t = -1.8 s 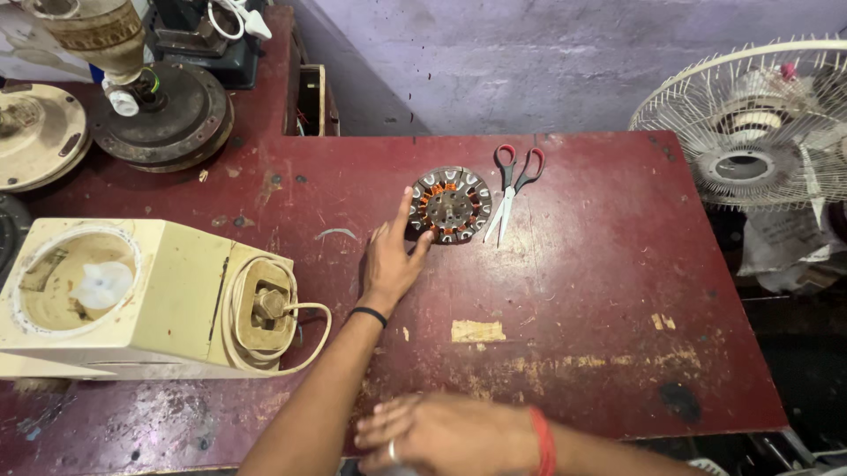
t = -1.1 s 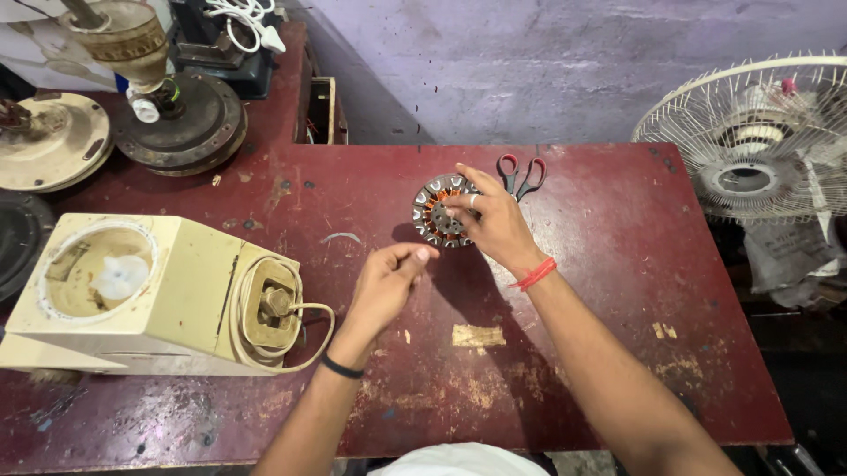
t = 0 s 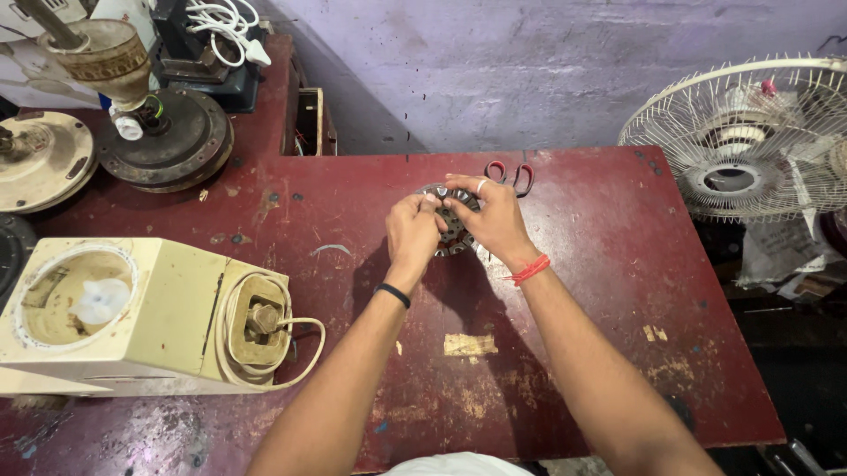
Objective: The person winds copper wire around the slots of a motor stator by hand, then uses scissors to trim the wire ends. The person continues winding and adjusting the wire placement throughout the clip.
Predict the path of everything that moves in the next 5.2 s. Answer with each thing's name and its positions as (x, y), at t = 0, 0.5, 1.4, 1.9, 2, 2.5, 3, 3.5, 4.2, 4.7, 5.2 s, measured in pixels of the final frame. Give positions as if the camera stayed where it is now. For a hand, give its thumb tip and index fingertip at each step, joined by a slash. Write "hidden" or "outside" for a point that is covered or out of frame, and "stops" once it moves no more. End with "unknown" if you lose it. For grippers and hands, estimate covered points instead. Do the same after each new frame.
thin copper wire: hidden hidden hidden (430, 229) (431, 228) (435, 227) (430, 270) hidden hidden hidden hidden
left hand: (432, 195)/(442, 205) (425, 191)/(438, 209) (433, 218)/(442, 236) (427, 239)/(438, 238) (428, 240)/(438, 241) (426, 247)/(437, 250) (416, 307)/(429, 303) (395, 372)/(400, 365) (424, 230)/(437, 229) (389, 344)/(404, 339) (380, 391)/(393, 380)
right hand: (449, 201)/(449, 183) (448, 204)/(445, 180) (446, 214)/(441, 201) (443, 216)/(447, 199) (443, 216)/(446, 199) (445, 215)/(448, 201) (447, 217)/(450, 201) (445, 217)/(449, 202) (444, 215)/(449, 200) (445, 215)/(452, 203) (445, 217)/(454, 180)

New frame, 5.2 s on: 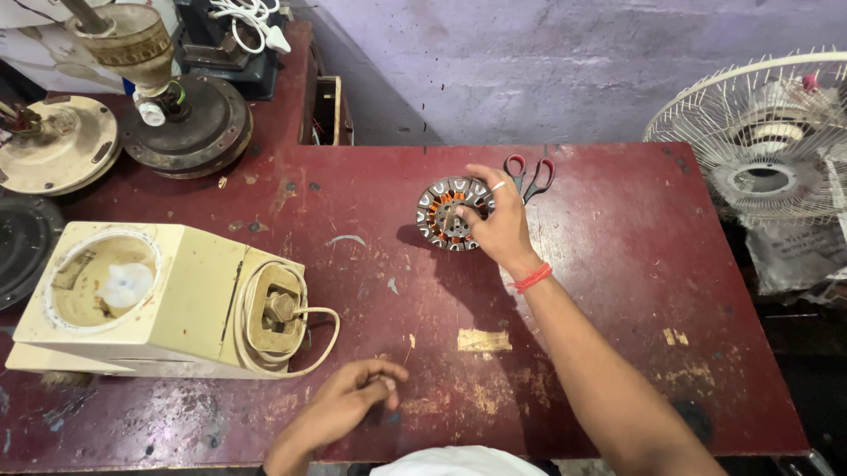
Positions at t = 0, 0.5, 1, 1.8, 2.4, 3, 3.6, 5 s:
left hand: (391, 381)/(404, 371) (437, 283)/(444, 281) (441, 195)/(448, 201) (452, 185)/(461, 205) (453, 202)/(462, 221) (443, 241)/(458, 240) (444, 259)/(459, 261) (445, 217)/(450, 220)
right hand: (462, 210)/(472, 172) (458, 219)/(454, 204) (471, 204)/(469, 194) (470, 195)/(472, 168) (465, 201)/(462, 194) stops

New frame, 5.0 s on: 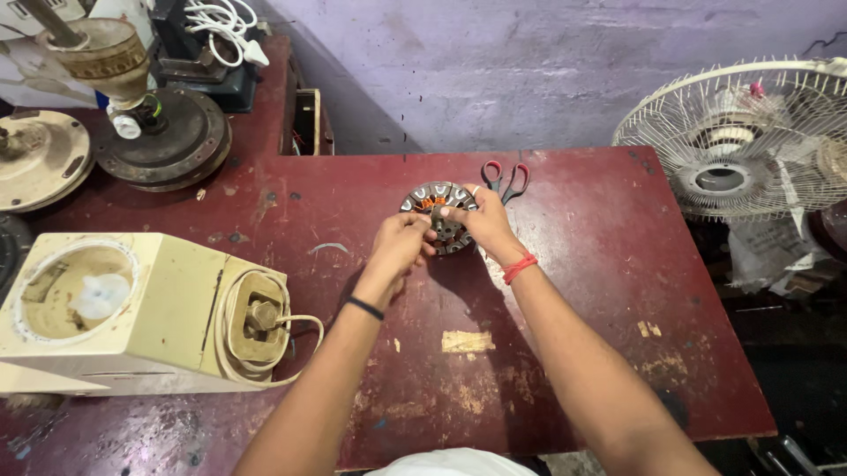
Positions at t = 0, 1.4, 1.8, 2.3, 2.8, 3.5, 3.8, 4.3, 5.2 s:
left hand: (425, 223)/(430, 225) (414, 304)/(421, 305) (414, 212)/(421, 218) (432, 195)/(440, 215) (434, 202)/(440, 219) (434, 219)/(441, 237) (431, 234)/(438, 252) (422, 255)/(433, 254) (405, 319)/(419, 319)
right hand: (443, 211)/(443, 200) (435, 220)/(433, 205) (443, 209)/(444, 200) (449, 203)/(461, 174) (445, 201)/(446, 176) (441, 211)/(439, 196) stops

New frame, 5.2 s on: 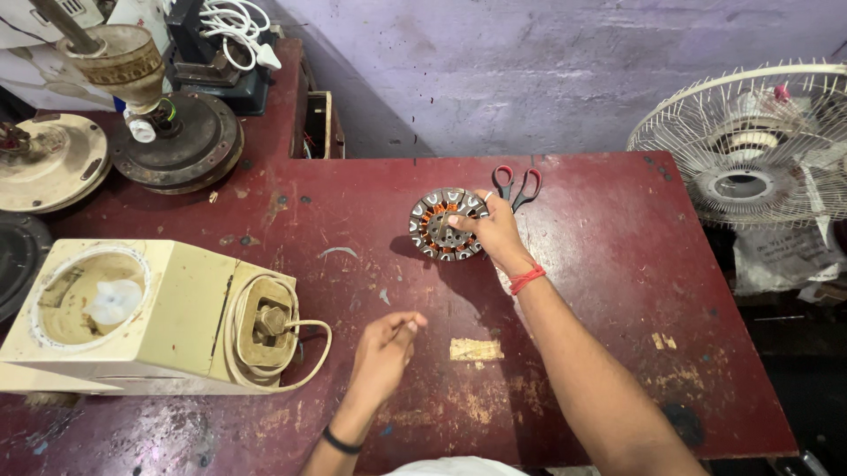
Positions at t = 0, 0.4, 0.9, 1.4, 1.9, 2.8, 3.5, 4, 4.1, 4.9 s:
left hand: (412, 324)/(425, 325) (393, 383)/(406, 386) (363, 456)/(372, 464) (329, 453)/(349, 451) (437, 228)/(450, 229) (407, 316)/(408, 299) (434, 208)/(433, 211) (440, 189)/(433, 191) (442, 187)/(434, 190) (438, 199)/(431, 193)
right hand: (452, 220)/(454, 200) (452, 220)/(456, 200) (452, 220)/(457, 199) (453, 218)/(458, 198) (451, 219)/(456, 201) (451, 224)/(454, 193) (454, 218)/(451, 205) (462, 209)/(468, 191) (462, 209)/(465, 187) (458, 208)/(459, 181)

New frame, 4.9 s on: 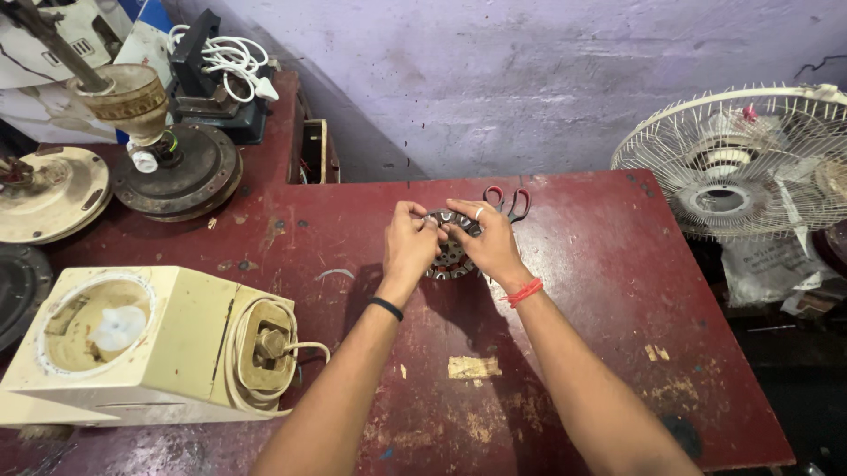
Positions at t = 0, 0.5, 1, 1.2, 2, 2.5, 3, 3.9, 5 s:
thin copper wire: hidden hidden hidden hidden (437, 255) (426, 297) (433, 294) (445, 290) (437, 297)
left hand: (430, 220)/(423, 214) (432, 214)/(424, 214) (434, 245)/(435, 242) (430, 247)/(437, 247) (427, 278)/(439, 277) (425, 331)/(435, 324) (412, 300)/(398, 281) (428, 260)/(400, 224) (429, 260)/(398, 224)
right hand: (450, 228)/(449, 203) (449, 229)/(444, 213) (448, 237)/(444, 226) (446, 239)/(446, 222) (447, 239)/(449, 224) (434, 238)/(441, 202) (440, 238)/(444, 202) (445, 230)/(458, 204) (436, 315)/(439, 329)

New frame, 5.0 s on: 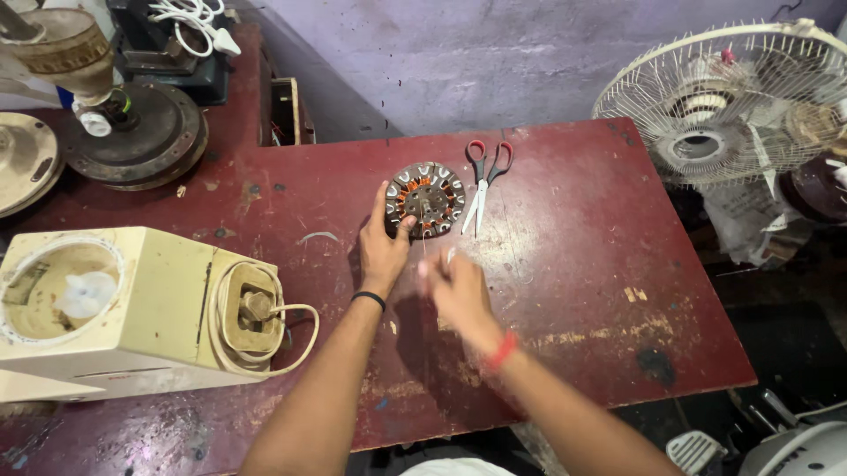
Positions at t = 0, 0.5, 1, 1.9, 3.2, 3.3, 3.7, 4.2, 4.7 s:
thin copper wire: (425, 251) (412, 238) (421, 268) (401, 267) (431, 239) (429, 239) (430, 250) (427, 258) (421, 255)
left hand: (416, 215)/(383, 179) (413, 219)/(387, 180) (415, 216)/(385, 177) (412, 214)/(397, 181) (421, 179)/(400, 159) (421, 182)/(400, 160) (419, 192)/(408, 183) (429, 197)/(421, 198) (412, 187)/(407, 190)
right hand: (424, 268)/(427, 282) (412, 249)/(402, 257) (415, 352)/(416, 371) (443, 198)/(427, 181) (436, 155)/(430, 146) (432, 156)/(426, 147) (434, 157)/(438, 155) (433, 161)/(429, 151) (418, 184)/(417, 164)

